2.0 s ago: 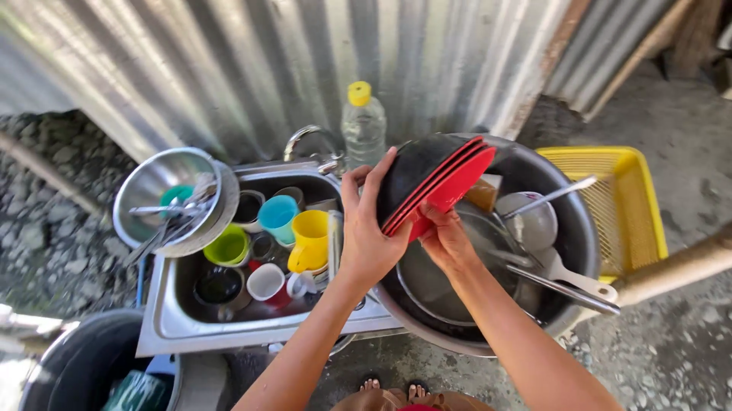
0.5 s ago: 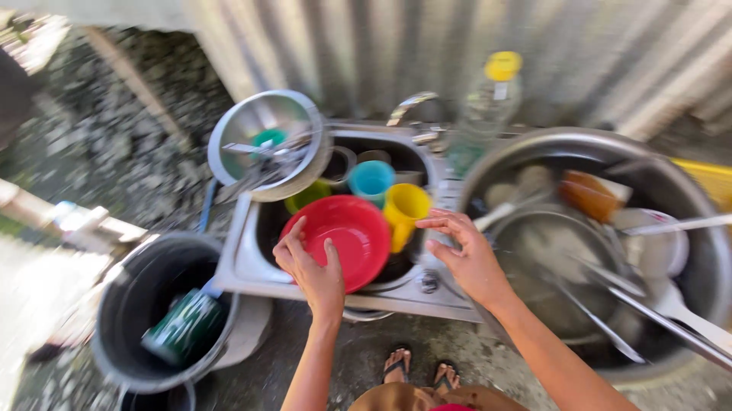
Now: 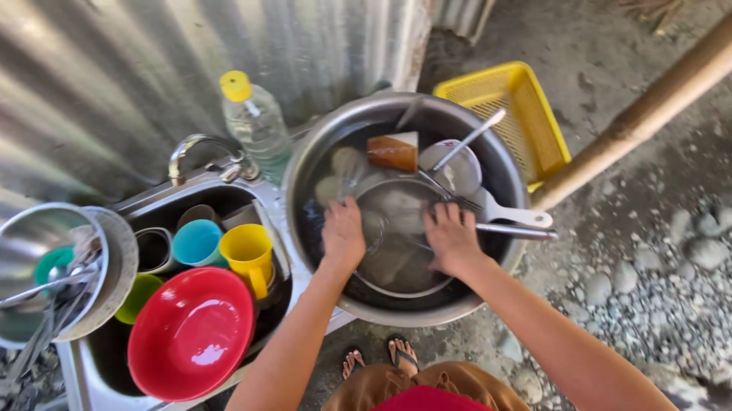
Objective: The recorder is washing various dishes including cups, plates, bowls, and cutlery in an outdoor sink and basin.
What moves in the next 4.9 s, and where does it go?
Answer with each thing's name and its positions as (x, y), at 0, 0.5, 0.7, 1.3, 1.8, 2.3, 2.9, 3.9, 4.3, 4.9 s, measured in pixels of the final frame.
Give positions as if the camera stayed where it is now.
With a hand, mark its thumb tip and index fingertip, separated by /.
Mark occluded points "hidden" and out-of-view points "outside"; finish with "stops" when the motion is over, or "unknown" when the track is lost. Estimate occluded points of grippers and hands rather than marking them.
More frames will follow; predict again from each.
round steel plate: (398, 236) (379, 177) (371, 174) (390, 178) (395, 170) (197, 317) (203, 327) stops
bunch of metal spatula, tongs and spoons: (498, 226) (498, 226) (498, 226) (498, 226) (498, 226) (498, 226) (430, 229) (427, 179) (437, 176) (449, 166)
left hand: (351, 228)/(347, 203) (348, 176)/(364, 146) (328, 189)/(354, 140) (320, 176)/(317, 162) (346, 180)/(337, 148) (188, 351)/(123, 351) (348, 252)/(343, 226) (379, 207)/(340, 180) (424, 210)/(425, 207) (377, 224)/(384, 210)
right hand: (433, 277)/(427, 205) (440, 244)/(421, 221) (407, 223)/(409, 203) (327, 198)/(325, 159) (358, 216)/(351, 170) (333, 242)/(314, 226) (433, 260)/(418, 214) (403, 202)/(407, 201) (414, 164)/(405, 167) (418, 180)/(421, 177)

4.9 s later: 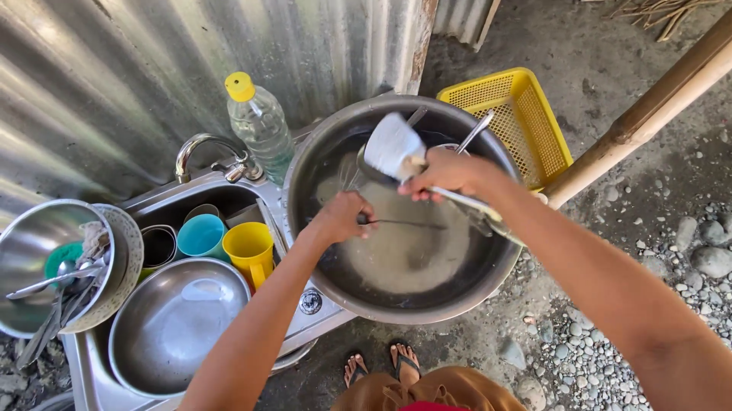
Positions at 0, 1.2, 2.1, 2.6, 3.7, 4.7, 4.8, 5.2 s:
bunch of metal spatula, tongs and spoons: (429, 177) (516, 125) (433, 228) (390, 168) (141, 304) (130, 303) (122, 310) (99, 286)
long metal ladle: (475, 132) (463, 147) hidden hidden hidden hidden hidden hidden
left hand: (365, 234)/(371, 221) (446, 220)/(437, 218) (332, 207)/(351, 221) (267, 281)/(271, 242) (17, 370)/(37, 362) (52, 348)/(84, 331) (52, 356)/(68, 344) (91, 312)/(48, 304)
right hand: (403, 191)/(406, 188) (483, 166)/(484, 147) (416, 240)/(421, 237) (421, 195)/(428, 178) (107, 299)/(120, 303) (135, 285)/(146, 257) (133, 288)/(140, 258) (171, 273)/(156, 255)

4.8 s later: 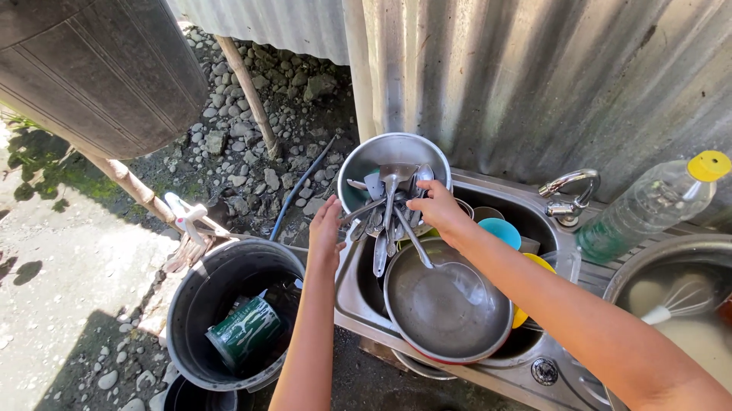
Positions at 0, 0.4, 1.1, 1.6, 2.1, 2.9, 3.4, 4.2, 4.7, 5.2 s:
bunch of metal spatula, tongs and spoons: (389, 211) (416, 192) stops
white-handled whisk: (675, 305) (675, 305) (647, 281) (537, 275) (485, 263) (480, 279) stops
brown mug: (726, 311) (726, 311) (711, 296) (675, 248) (553, 218) (662, 274) stops
cream rice paddle with spoons: hidden hidden hidden hidden (662, 291) (609, 276) (587, 270) (648, 253) (633, 312) (636, 342)
bunch of metal spoons and a knife: hidden hidden hidden hidden hidden hidden (667, 271) outside (707, 365) (674, 355)
left hand: (336, 203)/(335, 200) (425, 211)/(410, 183) (619, 294)/(629, 261) (546, 285)/(529, 247) (486, 296)/(471, 255) (624, 316)/(634, 277) (593, 299)/(587, 289) (652, 278)/(641, 269) (656, 344)/(658, 335) (652, 370)/(647, 358)
right hand: (409, 204)/(418, 185) (474, 227)/(471, 204) (731, 303)/(706, 296) (688, 250)/(661, 241) (538, 224)/(536, 222) (730, 339)/outside (644, 303)/(664, 292) outside (715, 359)/(706, 349) outside

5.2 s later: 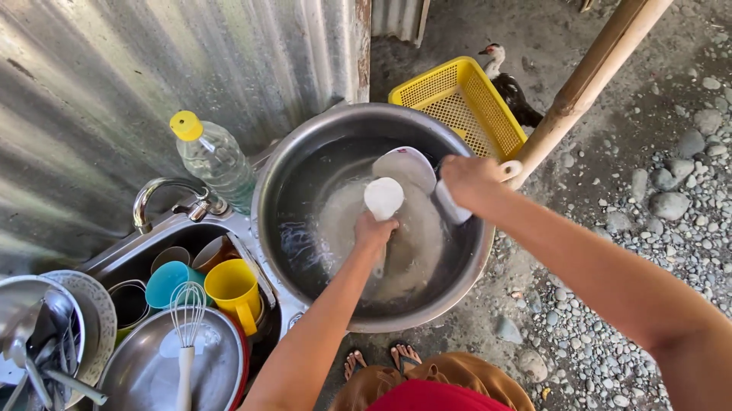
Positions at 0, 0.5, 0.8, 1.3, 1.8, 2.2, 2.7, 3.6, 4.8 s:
large white rice paddle: (467, 194) (392, 190) (360, 215) (333, 195) (320, 174) (345, 200) (348, 188) (80, 317) (99, 293)
cream rice paddle with spoons: (383, 208) (336, 208) (336, 204) (294, 187) (276, 177) (347, 218) (350, 208) (100, 322) (94, 311)
bunch of metal spoons and a knife: (384, 208) (367, 222) (367, 216) (367, 206) (362, 165) (359, 237) (361, 241) hidden hidden
metal spoon: hidden hidden hidden hidden (404, 215) (409, 185) (322, 222) hidden hidden
left hand: (395, 222)/(389, 216) (361, 212)/(360, 197) (374, 200)/(348, 199) (346, 185)/(350, 172) (331, 159)/(328, 150) (366, 212)/(367, 211) (350, 212)/(359, 217) (107, 315)/(107, 318) (41, 368)/(63, 352)
right hand: (468, 192)/(456, 174) (396, 201)/(397, 189) (375, 216)/(371, 211) (425, 233)/(423, 227) (411, 185)/(398, 186) (413, 161)/(407, 164) (359, 193)/(351, 199) (43, 314)/(48, 320) (126, 289)/(141, 271)

